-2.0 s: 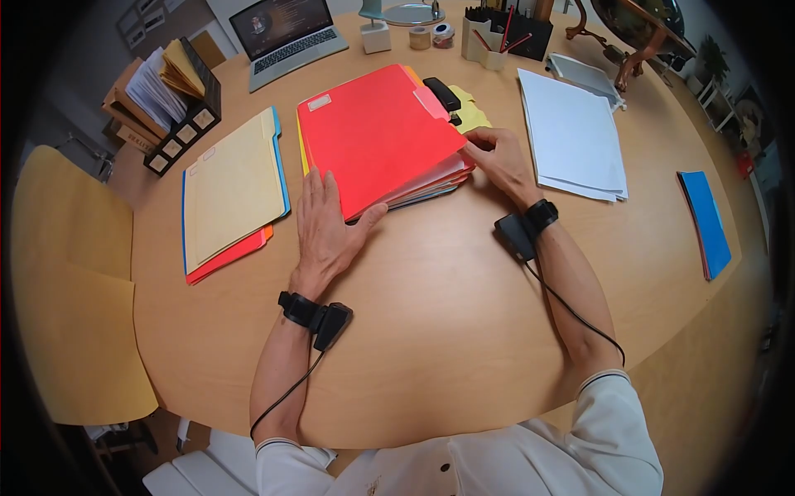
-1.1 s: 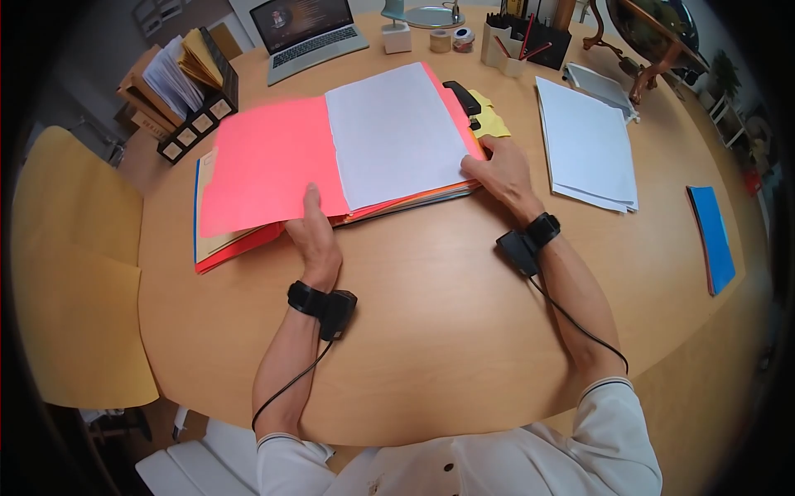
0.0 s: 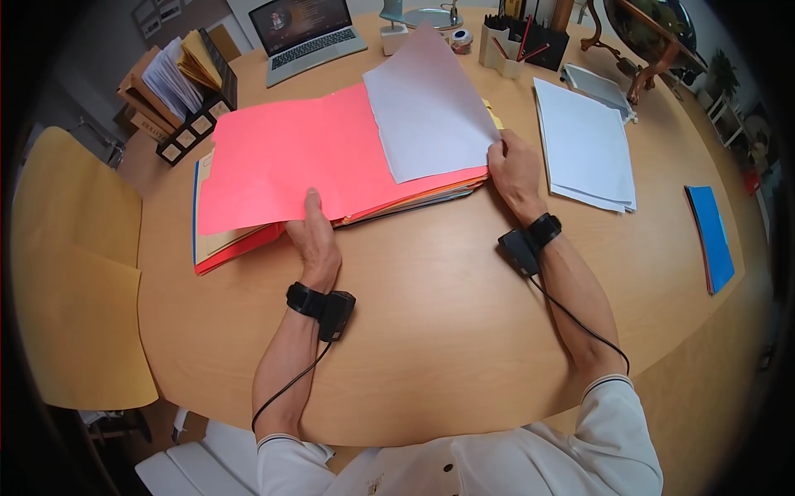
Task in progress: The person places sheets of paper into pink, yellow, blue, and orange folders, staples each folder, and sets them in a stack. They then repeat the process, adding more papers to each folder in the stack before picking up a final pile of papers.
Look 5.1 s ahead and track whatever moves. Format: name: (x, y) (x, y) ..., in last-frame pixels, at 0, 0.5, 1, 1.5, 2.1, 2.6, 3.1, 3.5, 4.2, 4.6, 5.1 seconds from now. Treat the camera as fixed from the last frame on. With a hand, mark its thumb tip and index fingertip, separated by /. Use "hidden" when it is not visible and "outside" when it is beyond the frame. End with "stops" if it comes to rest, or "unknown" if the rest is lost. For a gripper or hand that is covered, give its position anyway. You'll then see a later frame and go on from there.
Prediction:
red folder: (337, 154) (335, 154) (334, 154) (334, 154) (333, 153) (373, 140) (394, 138) (395, 136) (381, 135) (323, 97) (247, 167)
white paper sheet: (430, 114) (485, 108) (566, 126) (576, 136) stops
right hand: (496, 144)/(496, 140) (541, 138)/(541, 141) (605, 161)/(605, 167) (614, 169)/(613, 173) (625, 150)/(632, 135) (472, 140)/(481, 131) (472, 152)/(474, 135) (459, 163)/(466, 126) (471, 164)/(442, 131) (452, 159)/(463, 122) (452, 156)/(463, 131)

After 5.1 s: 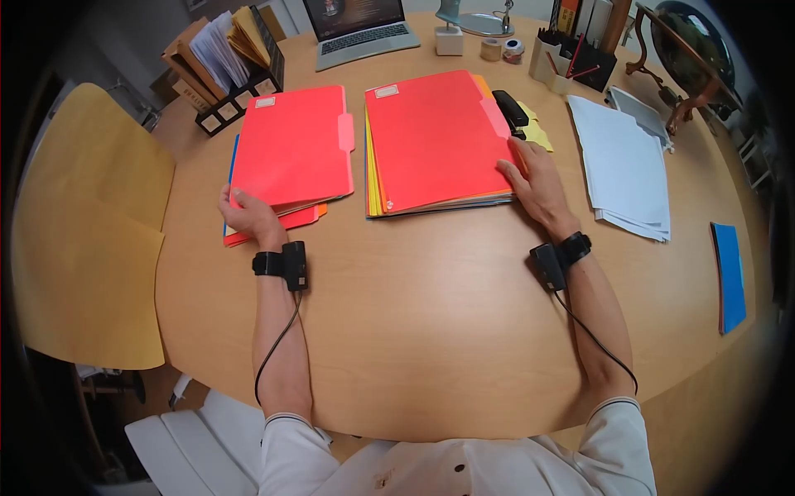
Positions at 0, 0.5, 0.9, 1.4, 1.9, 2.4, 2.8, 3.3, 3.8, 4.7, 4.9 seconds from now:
red folder: (293, 146) (303, 194) stops
red folder with corner mark: (434, 139) (434, 139) (434, 139) (444, 141) (437, 136) (377, 138) stops
white paper sheet with handwriting: hidden hidden hidden hidden (453, 174) (443, 137) (448, 136) (448, 137) (450, 138) (453, 139) (474, 131)
left hand: (236, 187)/(229, 184) (290, 161)/(265, 158) (424, 206)/(389, 158) (424, 208)/(381, 161) (396, 186)/(383, 167) (367, 181)/(362, 206) (370, 170)/(368, 189) (374, 175)/(374, 190) stops
right hand: (501, 163)/(514, 140) (530, 158)/(522, 138) (522, 161)/(517, 144) (520, 161)/(516, 144) (496, 178)/(513, 140) (505, 175)/(516, 145) (511, 171)/(517, 143) (517, 169)/(516, 147) (502, 168)/(518, 146) (518, 164)/(523, 159) (541, 150)/(545, 153)

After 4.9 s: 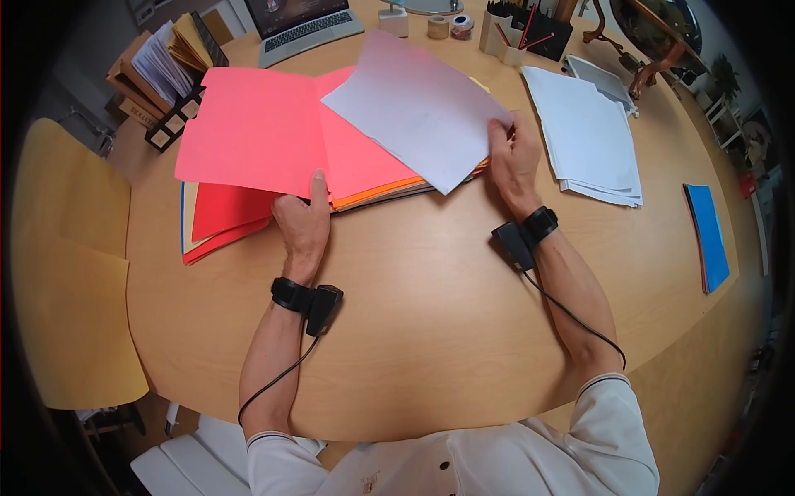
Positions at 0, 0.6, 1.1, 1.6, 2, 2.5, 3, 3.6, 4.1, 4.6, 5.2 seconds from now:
red folder with corner mark: (324, 134) (319, 132) (320, 133) (320, 132) (337, 130) (368, 120) (340, 127) (236, 152) stops
white paper sheet with handwriting: (417, 110) (557, 114) (591, 127) (604, 131) stops
left hand: (319, 169)/(322, 188) (311, 172)/(313, 195) (312, 170)/(316, 193) (311, 170)/(314, 192) (297, 171)/(289, 161) (308, 177)/(295, 151) (278, 172)/(268, 169) (185, 204)/(178, 202) (253, 165)/(211, 150) (299, 185)/(260, 174) (265, 176)/(263, 164)
right hand: (494, 124)/(500, 127) (613, 138)/(619, 132) (627, 158)/(641, 154) (634, 143)/(634, 153) (547, 103)/(550, 113) (487, 132)/(492, 135) (489, 132)/(492, 134) (484, 135)/(490, 139) stops

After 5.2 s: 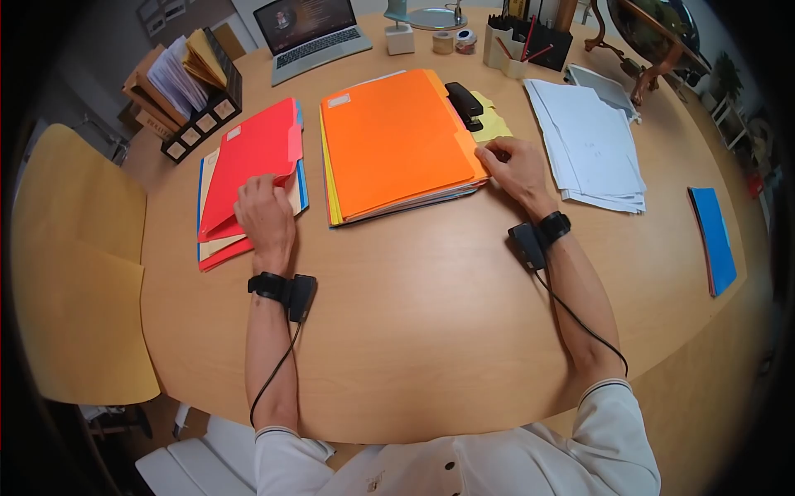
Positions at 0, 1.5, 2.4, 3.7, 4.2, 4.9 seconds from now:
red folder with corner mark: (253, 161) (285, 130) stops
orange folder: (399, 140) (336, 149) (330, 148) (385, 137) (391, 138) (295, 142)
white paper sheet: hidden (395, 141) (473, 120) (584, 132) stops
left hand: (278, 188)/(275, 177) (334, 188)/(332, 190) (326, 192)/(325, 189) (319, 189)/(313, 162) (347, 196)/(335, 173) (241, 186)/(237, 182)
right hand: (481, 150)/(488, 153) (463, 168)/(486, 168) (552, 124)/(555, 132) (615, 135)/(615, 123) (467, 153)/(472, 146) (474, 150)/(474, 143)

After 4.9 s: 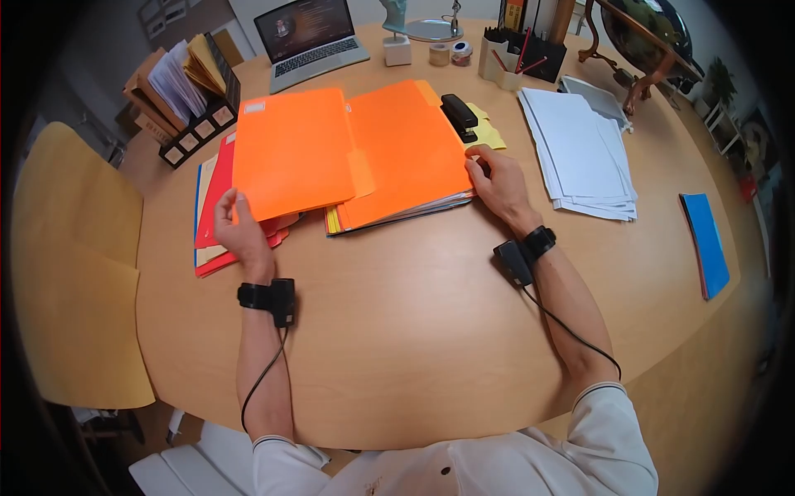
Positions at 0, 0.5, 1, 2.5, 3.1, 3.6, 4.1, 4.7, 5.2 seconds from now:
orange folder: (296, 151) (244, 186) (235, 193) stops
orange folder: (410, 151) (410, 151) (410, 151) (387, 150) (383, 149) (382, 143) (326, 155) (330, 158) (352, 160)
white paper sheets with folded corner: hidden hidden hidden (421, 192) (421, 192) (421, 192) (381, 158) (401, 157) (428, 134)
left hand: (241, 194)/(237, 190) (193, 227)/(191, 225) (245, 192)/(238, 187) (375, 203)/(346, 188) (393, 212)/(360, 195) (363, 202)/(351, 195) (331, 199)/(323, 188) (330, 204)/(327, 189) (330, 206)/(322, 176)
right hand: (470, 162)/(470, 155) (473, 161)/(471, 153) (480, 161)/(472, 154) (464, 141)/(466, 155) (461, 135)/(467, 156) (455, 143)/(466, 160) (435, 186)/(468, 163) (472, 173)/(477, 151) (503, 146)/(505, 147)

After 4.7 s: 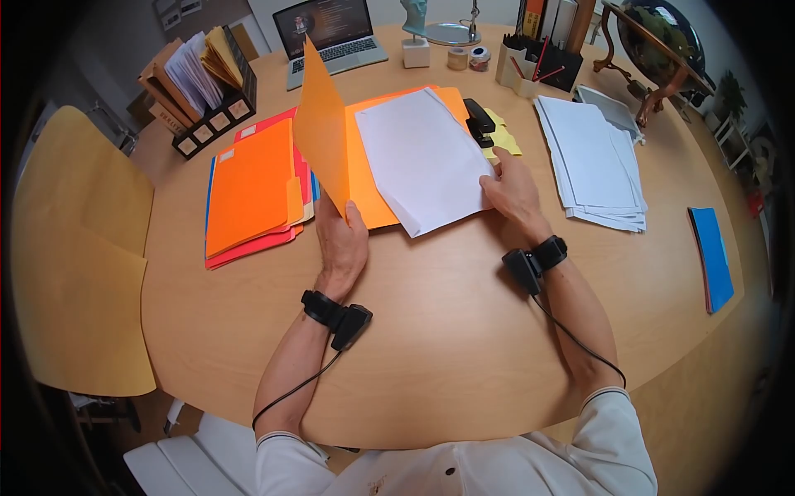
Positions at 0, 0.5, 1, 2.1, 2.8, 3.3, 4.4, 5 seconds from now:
orange folder: (349, 156) (371, 160) (404, 154) (407, 156) (409, 155) (380, 146) (263, 181) (263, 181)
white paper sheets with folded corner: (422, 159) (450, 137) (540, 136) (595, 154) stops
left hand: (347, 202)/(344, 187) (347, 204)/(340, 173) (349, 201)/(343, 172) (342, 220)/(347, 181) (349, 216)/(354, 184) (327, 191)/(315, 188) (205, 224)/(191, 227) (401, 228)/(366, 178)
right hand: (488, 178)/(493, 157) (520, 153)/(522, 154) (586, 159)/(589, 160) (632, 190)/(639, 184) (497, 149)/(498, 154) (485, 162)/(489, 159) stops

